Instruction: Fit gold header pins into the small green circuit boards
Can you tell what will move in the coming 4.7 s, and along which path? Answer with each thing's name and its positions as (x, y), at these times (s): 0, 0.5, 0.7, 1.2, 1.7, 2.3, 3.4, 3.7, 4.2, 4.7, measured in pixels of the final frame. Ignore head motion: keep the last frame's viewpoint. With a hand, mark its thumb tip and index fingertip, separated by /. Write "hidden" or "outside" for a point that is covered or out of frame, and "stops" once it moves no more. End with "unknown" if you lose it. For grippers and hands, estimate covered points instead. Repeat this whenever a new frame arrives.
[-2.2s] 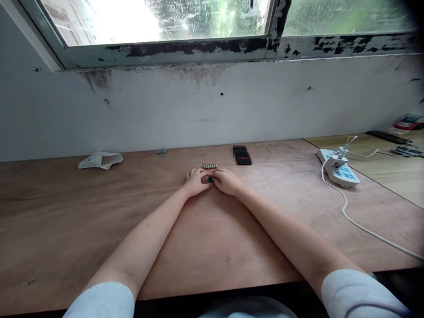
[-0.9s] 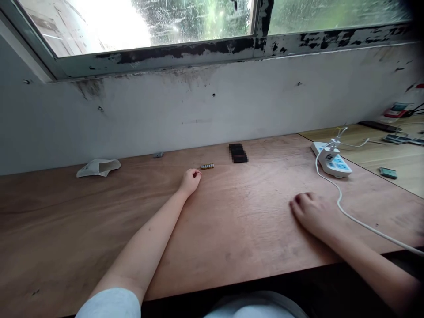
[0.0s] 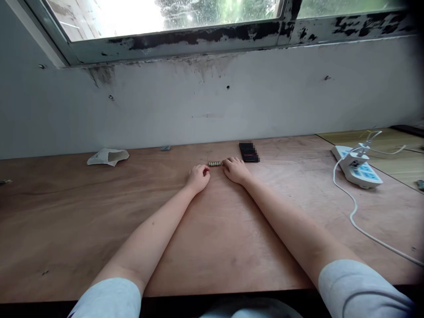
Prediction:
left hand: (207, 172)/(210, 171) (207, 173)/(210, 170) (209, 173)/(208, 167) (211, 174)/(208, 166) stops

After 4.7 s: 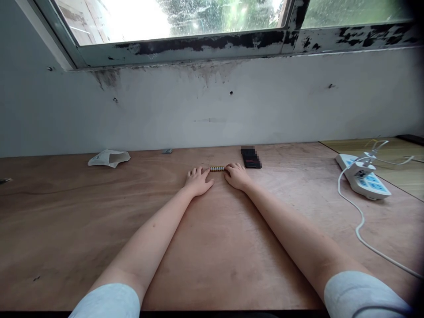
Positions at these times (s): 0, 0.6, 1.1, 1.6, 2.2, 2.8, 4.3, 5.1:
left hand: (215, 179)/(210, 168) (214, 179)/(210, 167) (214, 179)/(210, 169) (215, 179)/(211, 168) (215, 179)/(211, 168) (215, 179)/(211, 169) (215, 179)/(212, 169) (117, 184)/(106, 185)

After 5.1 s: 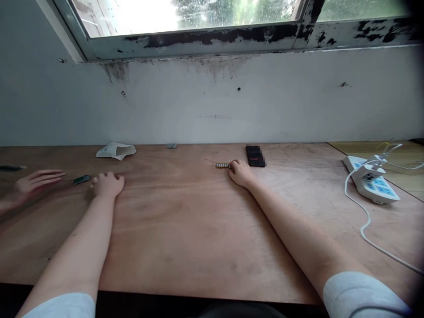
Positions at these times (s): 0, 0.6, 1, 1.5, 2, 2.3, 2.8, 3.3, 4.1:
small green circuit board: (81, 179) (106, 175) (199, 173) (227, 177) (225, 177) (225, 177) (224, 178) stops
left hand: (123, 175)/(113, 176) (104, 179)/(94, 180) (183, 178)/(181, 174) (224, 180)/(223, 173) (223, 180)/(223, 175) (222, 180)/(222, 175) (222, 181)/(223, 176) stops
right hand: (230, 170)/(229, 166) (231, 170)/(229, 166) (232, 169)/(229, 166) (235, 171)/(230, 167) (231, 173)/(231, 172) (232, 173)/(228, 169) (228, 172)/(226, 170) (225, 176)/(224, 177) (227, 179)/(227, 180)

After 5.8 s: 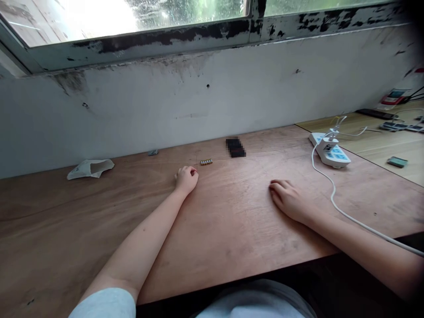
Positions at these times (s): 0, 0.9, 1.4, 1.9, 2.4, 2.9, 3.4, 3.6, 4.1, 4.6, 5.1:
left hand: (194, 172)/(196, 173) (196, 172)/(197, 172) (195, 173)/(197, 172) (199, 174)/(199, 167) (199, 174)/(200, 167) (198, 177)/(199, 171) (200, 176)/(202, 171) (199, 176)/(201, 171) (198, 175)/(201, 171) (199, 175)/(201, 171) (189, 176)/(188, 167)
right hand: (273, 191)/(268, 189) (217, 163)/(217, 157) (212, 165)/(210, 159) (202, 175)/(199, 163) (201, 174)/(199, 165) (201, 174)/(199, 166) (202, 174)/(199, 167) (203, 174)/(200, 168) (205, 172)/(203, 166) stops

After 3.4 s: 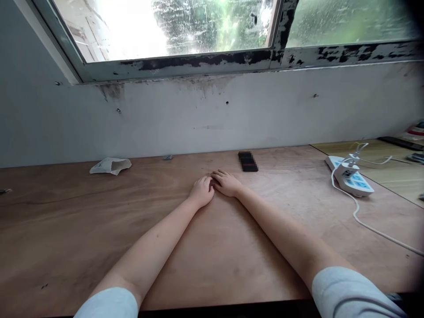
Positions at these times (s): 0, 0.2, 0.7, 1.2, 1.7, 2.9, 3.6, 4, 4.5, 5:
small green circuit board: hidden hidden hidden hidden hidden (76, 198) (147, 188) (187, 182) (210, 188) (212, 190)
left hand: (211, 186)/(214, 181) (211, 185)/(213, 181) (210, 184)/(213, 180) (210, 185)/(213, 180) (201, 184)/(200, 175) (146, 183)/(139, 180) (118, 190)/(108, 192) (192, 189)/(192, 185) (210, 191)/(211, 184) (211, 193)/(213, 188)
right hand: (213, 184)/(211, 176) (214, 183)/(211, 177) (217, 182)/(215, 176) (216, 183)/(213, 176) (218, 183)/(215, 177) (218, 183)/(215, 178) (220, 183)/(218, 170) (230, 180)/(225, 171) (231, 176)/(229, 175) (224, 177)/(220, 176)

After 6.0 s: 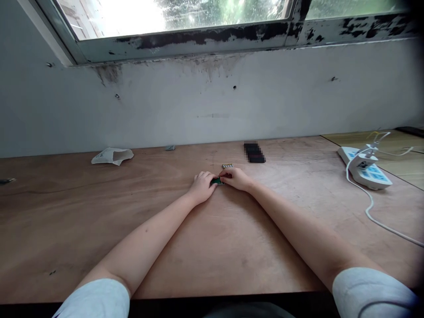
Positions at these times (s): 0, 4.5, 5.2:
left hand: (217, 184)/(218, 179) (210, 177)/(211, 173) (207, 179)/(210, 175)

